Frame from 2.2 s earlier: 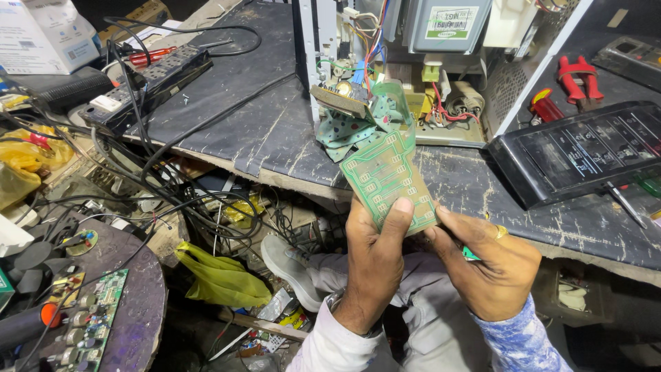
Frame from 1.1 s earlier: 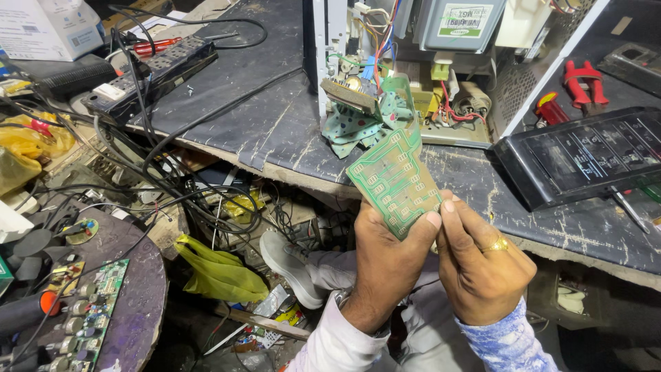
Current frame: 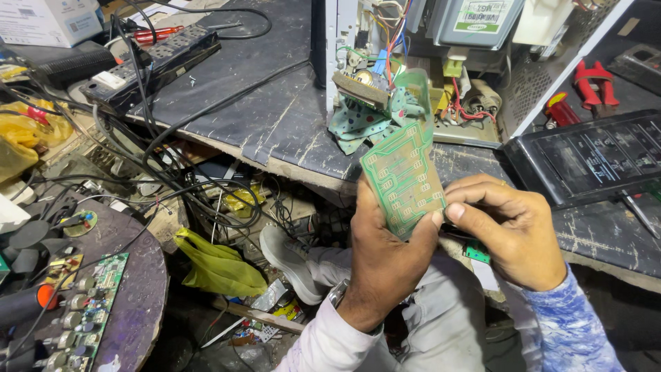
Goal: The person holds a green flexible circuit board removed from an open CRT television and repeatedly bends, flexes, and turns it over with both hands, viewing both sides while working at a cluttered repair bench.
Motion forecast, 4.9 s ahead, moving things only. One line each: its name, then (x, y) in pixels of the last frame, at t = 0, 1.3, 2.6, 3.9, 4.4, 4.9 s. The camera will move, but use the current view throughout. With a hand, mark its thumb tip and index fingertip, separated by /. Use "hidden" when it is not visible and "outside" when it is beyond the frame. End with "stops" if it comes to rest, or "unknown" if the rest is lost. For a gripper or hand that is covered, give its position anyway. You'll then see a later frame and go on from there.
green flexible circuit board: (404, 179) (393, 161) (406, 153) (403, 164) (407, 156) (390, 162)
left hand: (436, 214)/(407, 167) (395, 190)/(371, 144) (380, 187)/(376, 133) (390, 186)/(404, 181) (391, 188)/(406, 175) (389, 185)/(386, 151)
right hand: (456, 210)/(446, 206) (422, 197)/(420, 196) (414, 192)/(403, 178) (420, 214)/(404, 196) (424, 211)/(410, 191) (440, 188)/(409, 197)

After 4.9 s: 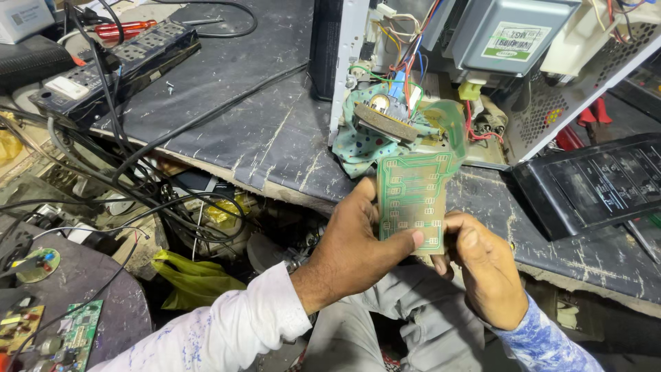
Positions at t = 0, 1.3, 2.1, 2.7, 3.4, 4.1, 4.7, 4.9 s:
green flexible circuit board: (413, 202) (401, 190) (402, 196) (404, 193) (407, 196) (416, 191) (408, 190) (394, 195)
left hand: (419, 234)/(411, 192) (402, 234)/(389, 181) (398, 241)/(391, 186) (398, 236)/(391, 186) (386, 239)/(393, 191) (398, 249)/(389, 201) (406, 231)/(403, 201) (406, 218)/(395, 179)
right hand: (468, 233)/(429, 236) (436, 227)/(422, 230) (449, 222)/(434, 228) (460, 226)/(439, 227) (438, 233)/(431, 237) (440, 226)/(443, 230) (437, 223)/(432, 226) (429, 229)/(425, 232)

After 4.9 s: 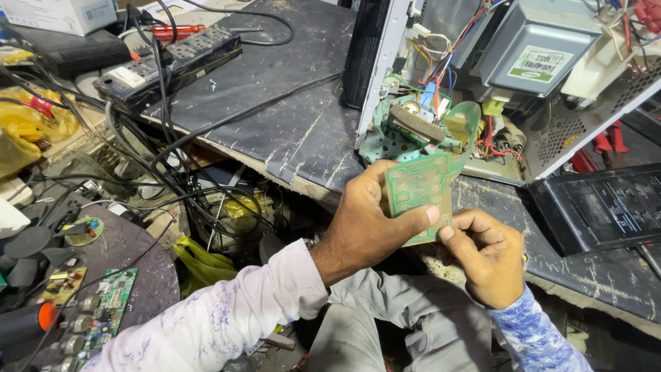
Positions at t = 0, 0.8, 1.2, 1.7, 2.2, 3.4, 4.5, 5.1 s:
green flexible circuit board: (419, 194) (417, 193) (428, 195) (431, 192) (434, 196) (435, 196) (423, 206) (421, 203)
left hand: (433, 212)/(423, 177) (438, 216)/(419, 167) (421, 242)/(429, 211) (419, 239)/(435, 201) (419, 245)/(436, 214) (423, 254)/(438, 221) (422, 238)/(432, 217) (414, 230)/(410, 181)
right hand: (449, 231)/(444, 234) (443, 232)/(438, 232) (449, 230)/(441, 230) (447, 232)/(445, 235) (452, 231)/(451, 233) (460, 231)/(451, 227) (465, 234)/(454, 218) (440, 224)/(436, 222)

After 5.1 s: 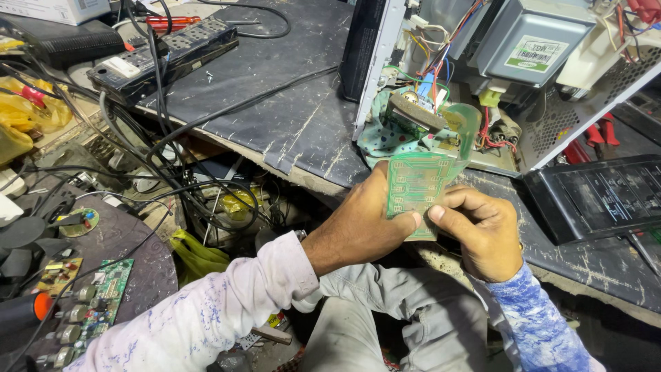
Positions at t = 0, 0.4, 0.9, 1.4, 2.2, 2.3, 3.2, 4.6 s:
green flexible circuit board: (418, 191) (420, 188) (419, 189) (433, 193) (424, 185) (422, 186) (434, 195) (434, 197)
left hand: (412, 217)/(408, 169) (412, 219)/(403, 162) (404, 220)/(400, 166) (402, 231)/(402, 174) (410, 194)/(423, 172) (407, 193)/(420, 172) (420, 214)/(418, 190) (447, 253)/(415, 223)
right hand: (437, 213)/(433, 211) (426, 221)/(423, 211) (416, 222)/(417, 218) (430, 215)/(423, 208) (450, 198)/(436, 186) (448, 196)/(440, 189) (449, 192)/(446, 193) (349, 269)/(368, 243)

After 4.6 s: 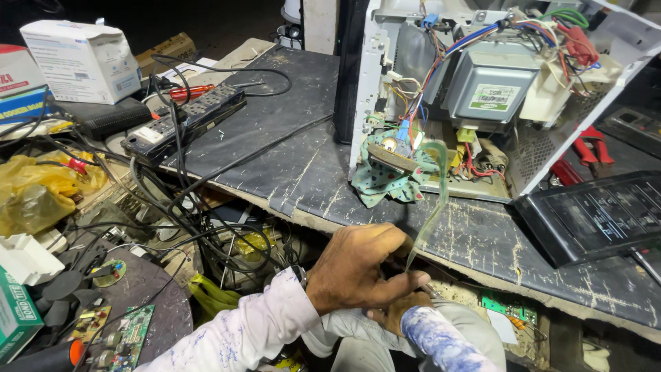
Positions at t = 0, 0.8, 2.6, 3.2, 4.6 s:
green flexible circuit board: (426, 229) (424, 236) (384, 230) (384, 230) (432, 244)
left hand: (426, 285)/(396, 258) (423, 290)/(412, 263) outside (344, 303)/(343, 304) (401, 250)/(401, 238)
right hand: (352, 304)/(370, 277) (422, 334)/(451, 328) (422, 359)/(429, 349) (422, 352)/(435, 352) (437, 289)/(486, 235)

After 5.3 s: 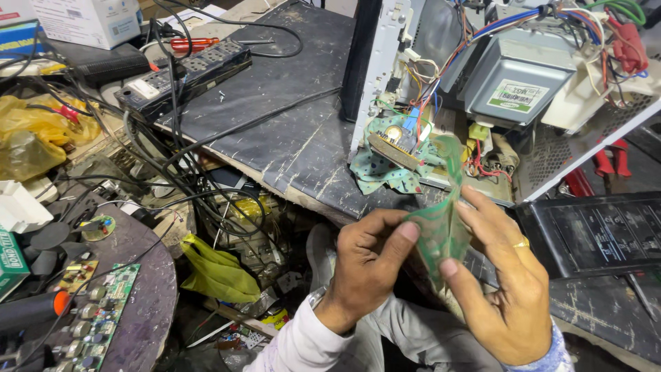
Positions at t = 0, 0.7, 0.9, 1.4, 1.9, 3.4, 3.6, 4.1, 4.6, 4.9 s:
green flexible circuit board: (440, 234) (440, 227) (452, 244) (458, 232) (453, 239) (462, 240) (461, 239) (462, 244) (476, 247) (478, 251)
left hand: (411, 234)/(419, 229) (410, 241)/(414, 226) (423, 254)/(414, 227) (410, 247)/(406, 214) (414, 258)/(413, 236) (373, 247)/(415, 257) (380, 251)/(418, 262) (410, 280)/(415, 247) (414, 286)/(400, 233) (414, 289)/(397, 234)
right hand: (450, 260)/(468, 210) (493, 238)/(494, 221) (444, 270)/(464, 241) (464, 262)/(466, 240) (462, 275)/(480, 248) (455, 285)/(476, 266) (457, 284)/(477, 266) (450, 287)/(477, 267) (448, 285)/(489, 260) (443, 285)/(482, 258)

